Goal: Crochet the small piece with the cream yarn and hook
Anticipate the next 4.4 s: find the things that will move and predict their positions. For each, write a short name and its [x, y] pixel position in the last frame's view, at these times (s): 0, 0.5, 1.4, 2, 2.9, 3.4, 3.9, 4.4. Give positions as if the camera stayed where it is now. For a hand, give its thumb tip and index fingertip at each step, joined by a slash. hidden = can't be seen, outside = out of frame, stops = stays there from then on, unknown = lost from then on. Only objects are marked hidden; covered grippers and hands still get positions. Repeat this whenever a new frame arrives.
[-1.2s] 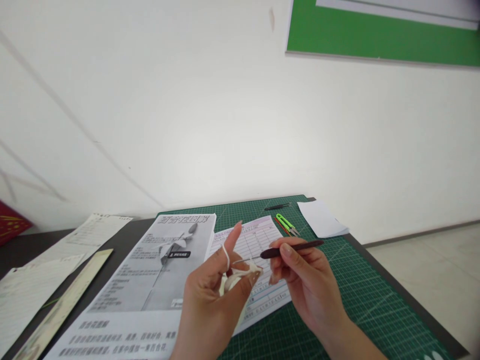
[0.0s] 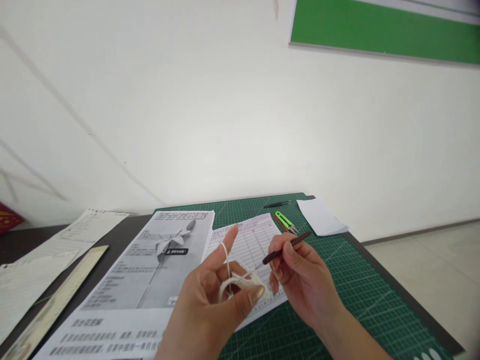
dark-handled crochet hook: [281, 252] [294, 251] [321, 276] [277, 310] [271, 304] [285, 298] [283, 311] [274, 312]
small cream crocheted piece: [247, 283] [253, 291] [244, 285] [233, 260] [232, 255] [234, 259] stops
left hand: [266, 279]/[235, 229] [278, 295]/[249, 234] [268, 278]/[240, 233] [249, 255]/[221, 222] [241, 252]/[222, 219] [242, 259]/[214, 217] [241, 252]/[210, 213] [237, 255]/[205, 215]
right hand: [285, 243]/[278, 251] [298, 242]/[290, 254] [303, 287]/[292, 288] [268, 316]/[257, 306] [271, 311]/[253, 297] [283, 305]/[261, 297] [280, 311]/[260, 297] [277, 327]/[255, 308]

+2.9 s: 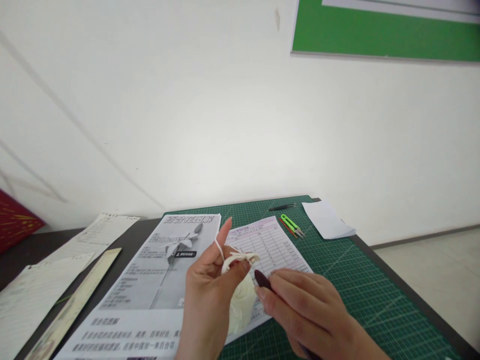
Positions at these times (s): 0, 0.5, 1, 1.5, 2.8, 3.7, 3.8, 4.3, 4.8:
dark-handled crochet hook: [279, 305] [293, 299] [291, 311] [282, 312] [272, 310] [288, 307] [289, 307] [324, 302] [331, 273]
small cream crocheted piece: [240, 258] [242, 261] [239, 261] [240, 264] [246, 270] [254, 267] [253, 267] [251, 263] [262, 284]
left hand: [249, 254]/[229, 223] [250, 261]/[222, 221] [249, 255]/[219, 218] [245, 258]/[214, 219] unknown
right hand: [279, 312]/[261, 298] [290, 305]/[269, 298] [288, 311]/[268, 298] [285, 326]/[264, 308] [265, 305]/[251, 305] [284, 314]/[268, 306] [285, 316]/[271, 305] [307, 303]/[288, 289] [324, 278]/[308, 277]

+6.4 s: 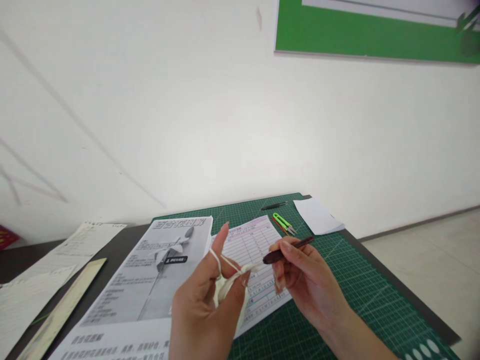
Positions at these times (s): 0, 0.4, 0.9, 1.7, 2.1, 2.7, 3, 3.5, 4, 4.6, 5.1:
dark-handled crochet hook: [283, 252] [282, 254] [282, 256] [284, 307] [287, 263] [290, 261] [290, 261] [280, 255] [275, 308] [288, 262] [289, 263]
small cream crocheted piece: [241, 273] [238, 272] [241, 272] [243, 265] [234, 271] [235, 282] [234, 287] [237, 276] [236, 274] [237, 279] [236, 293]
left hand: [245, 268]/[231, 239] [251, 267]/[235, 229] [253, 268]/[244, 257] [250, 262]/[228, 224] [246, 265]/[226, 224] [243, 277]/[233, 234] [245, 284]/[238, 242] [256, 267]/[239, 231] [252, 269]/[237, 230] [245, 279]/[232, 232] [243, 299]/[243, 245]
right hand: [281, 242]/[274, 255] [282, 246]/[273, 254] [282, 247]/[274, 254] [270, 306]/[257, 290] [284, 267]/[278, 262] [290, 261]/[283, 259] [291, 258]/[285, 258] [279, 250]/[270, 250] [271, 303]/[254, 292] [290, 264]/[283, 261] [294, 262]/[286, 263]

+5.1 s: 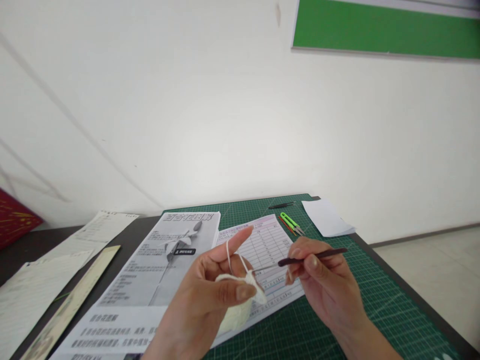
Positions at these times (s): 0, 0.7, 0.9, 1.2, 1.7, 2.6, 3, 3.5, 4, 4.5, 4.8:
dark-handled crochet hook: [303, 259] [290, 252] [290, 252] [290, 251] [289, 250] [297, 259] [289, 248] [306, 247] [321, 252] [326, 256] [332, 262]
small cream crocheted piece: [250, 283] [254, 280] [255, 270] [259, 266] [261, 263] [258, 259] [262, 274] [267, 284] [267, 284] [264, 282] [263, 281]
left hand: [257, 289]/[255, 238] [270, 278]/[259, 240] [271, 266]/[254, 229] [273, 263]/[253, 227] [273, 263]/[252, 225] [270, 261]/[254, 230] [276, 276]/[261, 241] [285, 286]/[268, 249] [283, 282]/[265, 247] [281, 277]/[265, 249] [280, 277]/[268, 251]
right hand: [308, 258]/[299, 258] [297, 242]/[288, 248] [293, 243]/[283, 246] [291, 246]/[280, 249] [284, 250]/[279, 247] [284, 264]/[285, 259] [292, 240]/[287, 247] [309, 242]/[304, 253] [324, 255]/[312, 261] [323, 261]/[312, 265] [319, 266]/[308, 271]

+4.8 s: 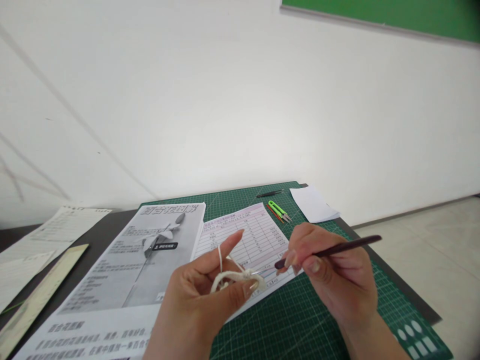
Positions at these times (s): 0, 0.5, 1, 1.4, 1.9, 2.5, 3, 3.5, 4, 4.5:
dark-handled crochet hook: [318, 254] [324, 291] [277, 305] [269, 303] [269, 312] [273, 303] [275, 292] [263, 301] [269, 307] [270, 303]
small cream crocheted piece: [243, 278] [232, 267] [224, 253] [226, 250] [228, 254] [233, 246] [235, 252] [236, 257] [232, 259] [230, 260]
left hand: [261, 272]/[249, 244] [253, 260]/[234, 229] [238, 248]/[213, 219] [236, 250]/[226, 222] [227, 242]/[222, 224] [229, 248]/[222, 222] [234, 253]/[224, 221] [230, 255]/[219, 216] [232, 258]/[225, 214] [232, 262]/[227, 224]
right hand: [304, 260]/[292, 267] [285, 292]/[275, 291] [270, 316]/[251, 301] [267, 312]/[244, 310] [259, 313]/[243, 315] [267, 301]/[248, 287] [272, 293]/[248, 287] [257, 305]/[239, 292] [270, 312]/[244, 301] [266, 305]/[242, 297]

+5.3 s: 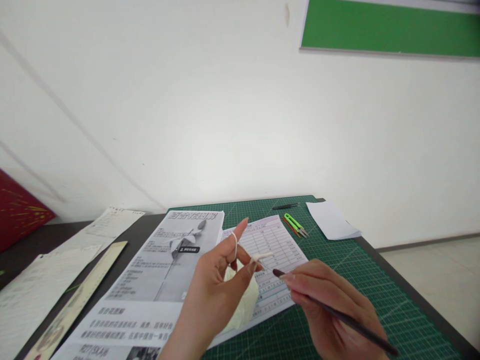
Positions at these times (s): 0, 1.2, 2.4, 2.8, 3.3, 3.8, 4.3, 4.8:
dark-handled crochet hook: [323, 305] [298, 250] [297, 256] [299, 251] [314, 254] [304, 249] [294, 257] [300, 257]
small cream crocheted piece: [257, 259] [275, 267] [260, 266] [268, 266] [279, 272] [273, 292] [266, 299] [263, 291]
left hand: [262, 259]/[262, 262] [265, 275]/[289, 263] [272, 266]/[271, 285] [286, 272]/[289, 263] [234, 240]/[232, 245] [233, 226]/[243, 227] [186, 231]/[214, 228] [238, 247]/[255, 278]
right hand: [297, 292]/[285, 286] [297, 237]/[290, 249] [277, 270]/[279, 258] [281, 263]/[282, 252] [294, 271]/[297, 258] [291, 278]/[287, 262] [283, 284]/[281, 270] [285, 282]/[284, 265]

